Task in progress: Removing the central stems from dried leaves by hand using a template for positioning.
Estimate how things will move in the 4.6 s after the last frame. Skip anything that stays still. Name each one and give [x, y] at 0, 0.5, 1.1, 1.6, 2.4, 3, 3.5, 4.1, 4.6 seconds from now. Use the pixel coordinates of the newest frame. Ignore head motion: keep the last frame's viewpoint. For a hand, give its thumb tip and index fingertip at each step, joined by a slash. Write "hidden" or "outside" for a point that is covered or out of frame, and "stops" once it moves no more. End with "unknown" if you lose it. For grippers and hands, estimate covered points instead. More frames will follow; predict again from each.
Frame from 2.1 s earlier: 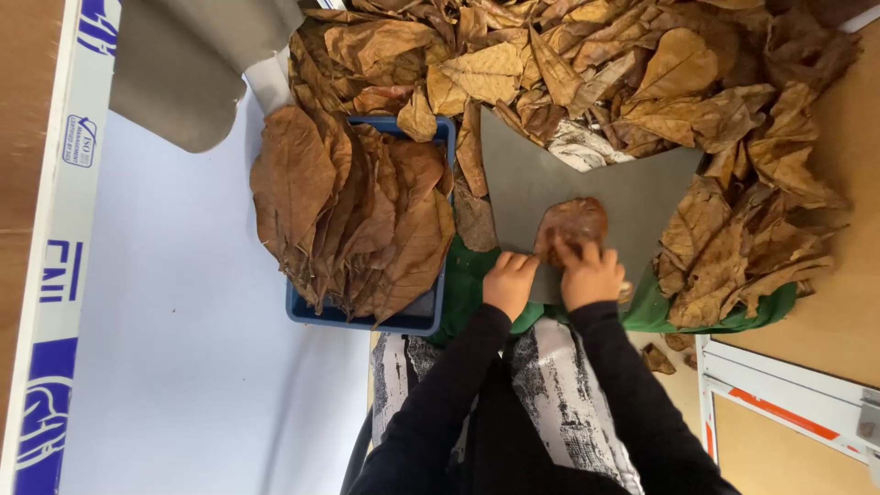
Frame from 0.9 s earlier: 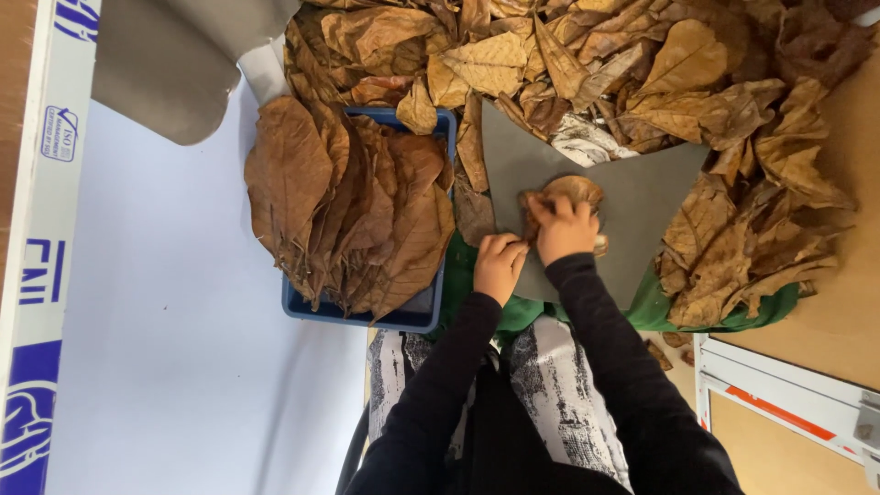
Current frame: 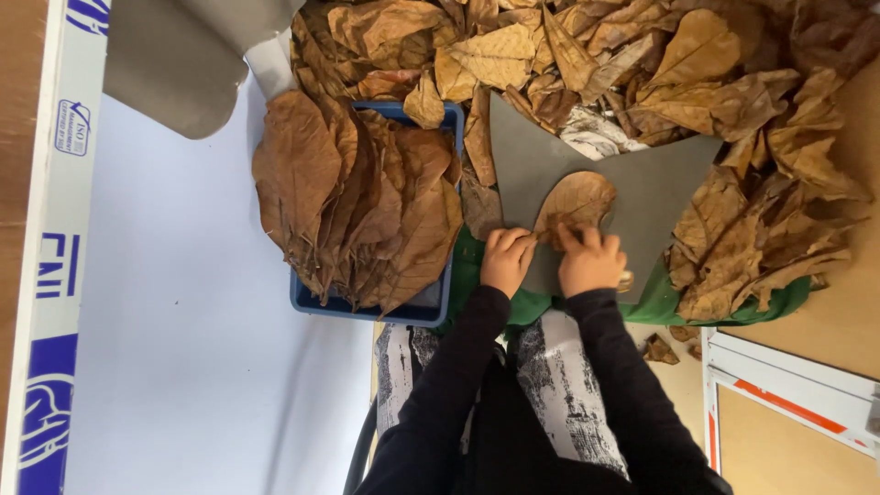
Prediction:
small oval brown leaf: [577, 201] [573, 206] [559, 206] [578, 192] [568, 202] [561, 202] [577, 198] [566, 200] [306, 134]
crumpled brown wiping wad: [558, 234] [627, 190] [572, 184] [551, 220] [607, 195] [594, 172] [538, 233] [618, 199] [618, 199]
left hand: [534, 241]/[534, 238] [536, 240]/[533, 238] [536, 242]/[534, 241] [534, 240]/[533, 238] [535, 241]/[535, 237] [535, 243]/[535, 236] [529, 248]/[526, 242] [528, 238]/[522, 242] [298, 211]/[301, 220]
right hand: [573, 250]/[560, 229] [634, 205]/[632, 180] [580, 201]/[568, 177] [568, 228]/[548, 207] [609, 212]/[593, 189] [597, 189]/[589, 165] [545, 248]/[529, 231] [621, 213]/[620, 185] [618, 214]/[616, 189]

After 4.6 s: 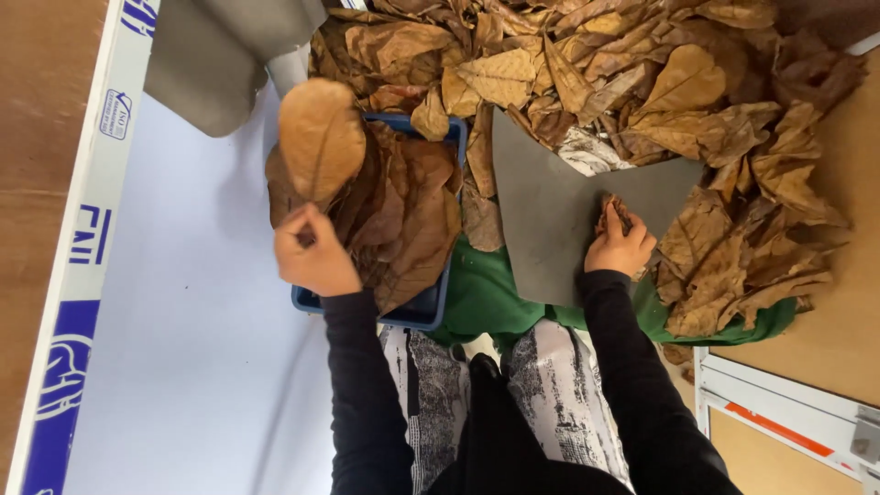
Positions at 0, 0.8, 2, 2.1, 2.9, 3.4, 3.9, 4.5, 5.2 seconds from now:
small oval brown leaf: [320, 138] [318, 162] stops
small pear-shaped leaf: [685, 81] [685, 81] [581, 212] [580, 210] [578, 211] [574, 222] [583, 217] [560, 221] [578, 218]
crumpled brown wiping wad: [612, 214] [607, 214] [550, 238] [544, 236] [547, 234] [605, 228] [547, 247] [579, 189] [582, 234]
left hand: [308, 207]/[310, 215] [659, 103]/[648, 99] [543, 255]/[542, 248] [541, 266]/[538, 253] [540, 271]/[541, 252] [541, 271]/[542, 250] stops
right hand: [612, 230]/[610, 205] [609, 227]/[611, 204] [562, 248]/[550, 228] [552, 249]/[537, 234] [548, 249]/[540, 230] [612, 243]/[605, 219] [553, 257]/[541, 248] [585, 205]/[575, 183] [592, 252]/[579, 229]

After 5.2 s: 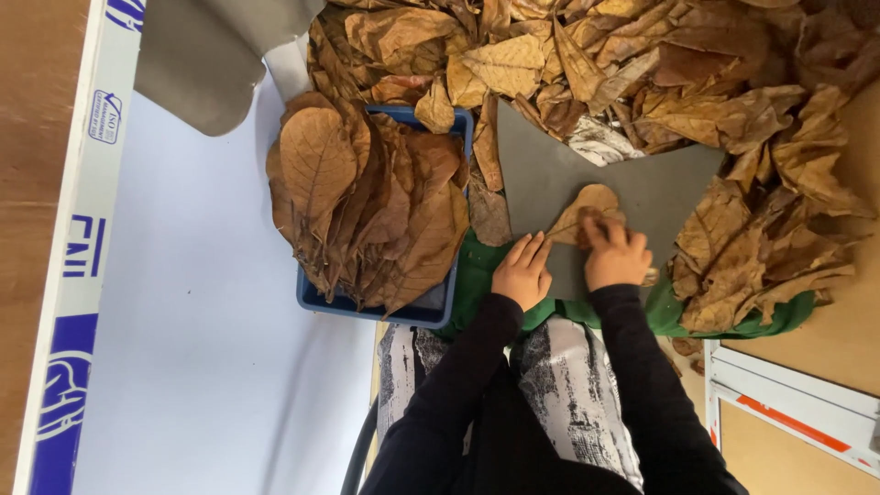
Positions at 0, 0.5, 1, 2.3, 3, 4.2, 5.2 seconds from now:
small pear-shaped leaf: [586, 212] [588, 210] [580, 213] [594, 212] [582, 210] [591, 194] [572, 217]
crumpled brown wiping wad: [590, 227] [589, 226] [606, 191] [638, 204] [614, 185] [686, 203] [615, 182]
left hand: [542, 264]/[550, 240] [541, 266]/[551, 242] [542, 264]/[551, 240] [542, 265]/[552, 239] [542, 264]/[551, 241] [542, 230]/[541, 231] [532, 241]/[530, 239]
right hand: [600, 245]/[587, 222] [598, 242]/[580, 221] [615, 208]/[600, 183] [645, 221]/[637, 194] [621, 202]/[614, 177] [693, 221]/[690, 190] [618, 195]/[615, 165]

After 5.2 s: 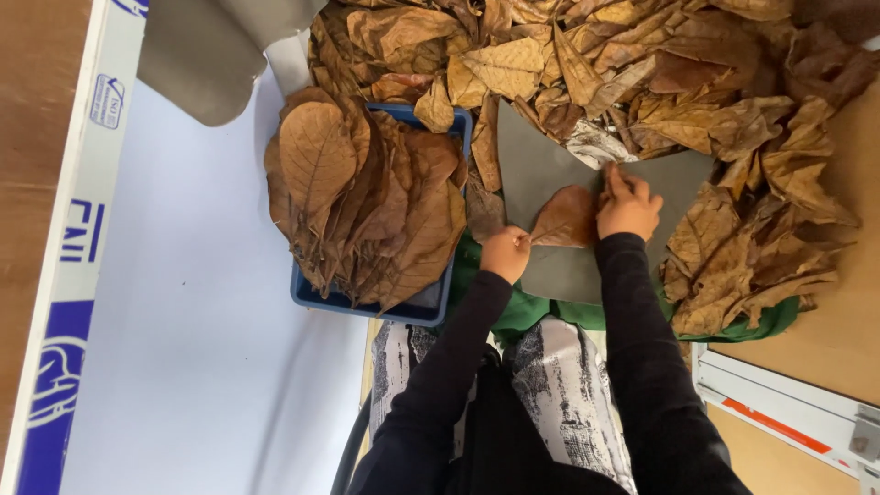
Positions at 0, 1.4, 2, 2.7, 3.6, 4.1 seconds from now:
small pear-shaped leaf: [568, 219] [317, 160] stops
large reddish-brown leaf: [689, 70] [689, 70] outside [609, 229] [583, 223] [595, 213]
crumpled brown wiping wad: [612, 184] [601, 213] [606, 212] [697, 264] [645, 259] [536, 237]
left hand: [529, 241]/[527, 238] [644, 79]/[657, 70] outside [559, 272]/[576, 270] [540, 274]/[545, 264] [552, 323]/[548, 272]
right hand: [614, 197]/[612, 167] [601, 228]/[604, 202] [610, 233]/[607, 204] [707, 269]/[737, 250] [651, 259]/[660, 238] [529, 253]/[524, 237]

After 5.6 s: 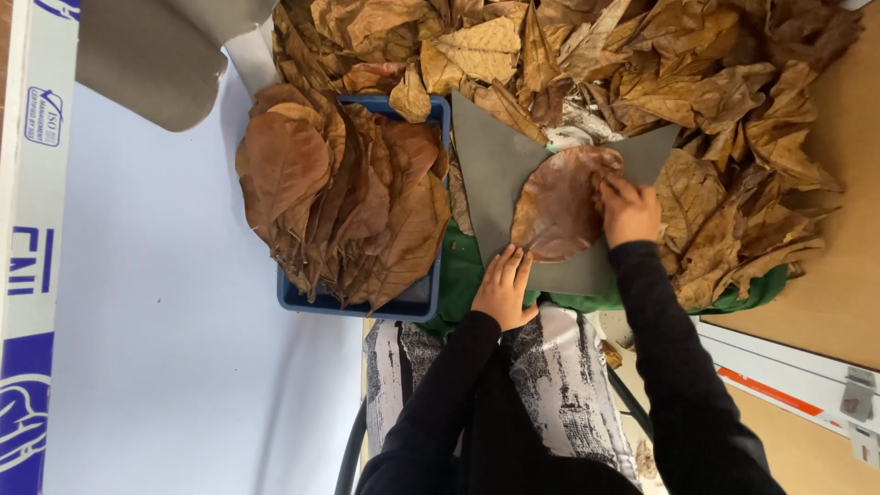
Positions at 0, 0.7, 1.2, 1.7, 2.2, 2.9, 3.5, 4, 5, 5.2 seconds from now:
crumpled brown wiping wad: [602, 190] [524, 229] [597, 155] [573, 169] [567, 237] [587, 197] [576, 161] [607, 156] [614, 167] [591, 180]
right hand: [607, 193]/[601, 181] [522, 237]/[516, 225] [601, 155]/[598, 144] [578, 167]/[579, 160] [570, 241]/[565, 234] [592, 196]/[591, 190] [581, 163]/[578, 157] [610, 157]/[615, 147] [615, 166]/[616, 158] [594, 178]/[592, 170]

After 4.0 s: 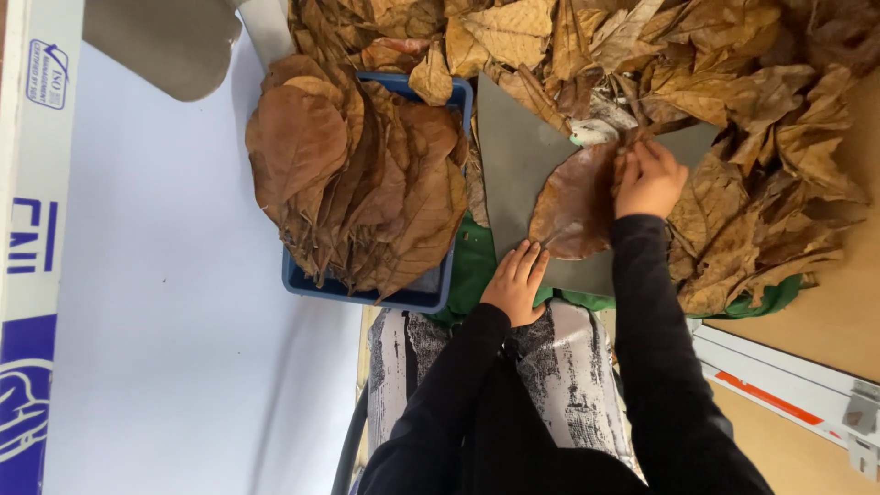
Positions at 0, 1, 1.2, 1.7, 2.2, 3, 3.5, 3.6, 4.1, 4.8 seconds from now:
large reddish-brown leaf: [579, 201] [585, 201] [582, 200] [602, 183] [585, 203] [582, 202] [599, 199] [610, 196] [585, 219] [585, 197]
crumpled brown wiping wad: [630, 154] [636, 166] [614, 177] [556, 192] [635, 155] [619, 175] [677, 209] [694, 225] [669, 247] [517, 219]
left hand: [540, 302]/[549, 252] [540, 303]/[548, 252] [541, 303]/[549, 252] [541, 304]/[547, 253] [539, 303]/[549, 253] [540, 303]/[548, 253] [552, 235]/[532, 225] [556, 215]/[550, 218] [540, 276]/[542, 256] [531, 315]/[530, 260]
right hand: [633, 155]/[639, 144] [637, 165]/[639, 156] [616, 176]/[616, 168] [559, 193]/[557, 187] [636, 154]/[640, 144] [618, 179]/[619, 170] [683, 200]/[692, 189] [706, 211]/[711, 203] [675, 236]/[686, 227] [522, 218]/[521, 213]

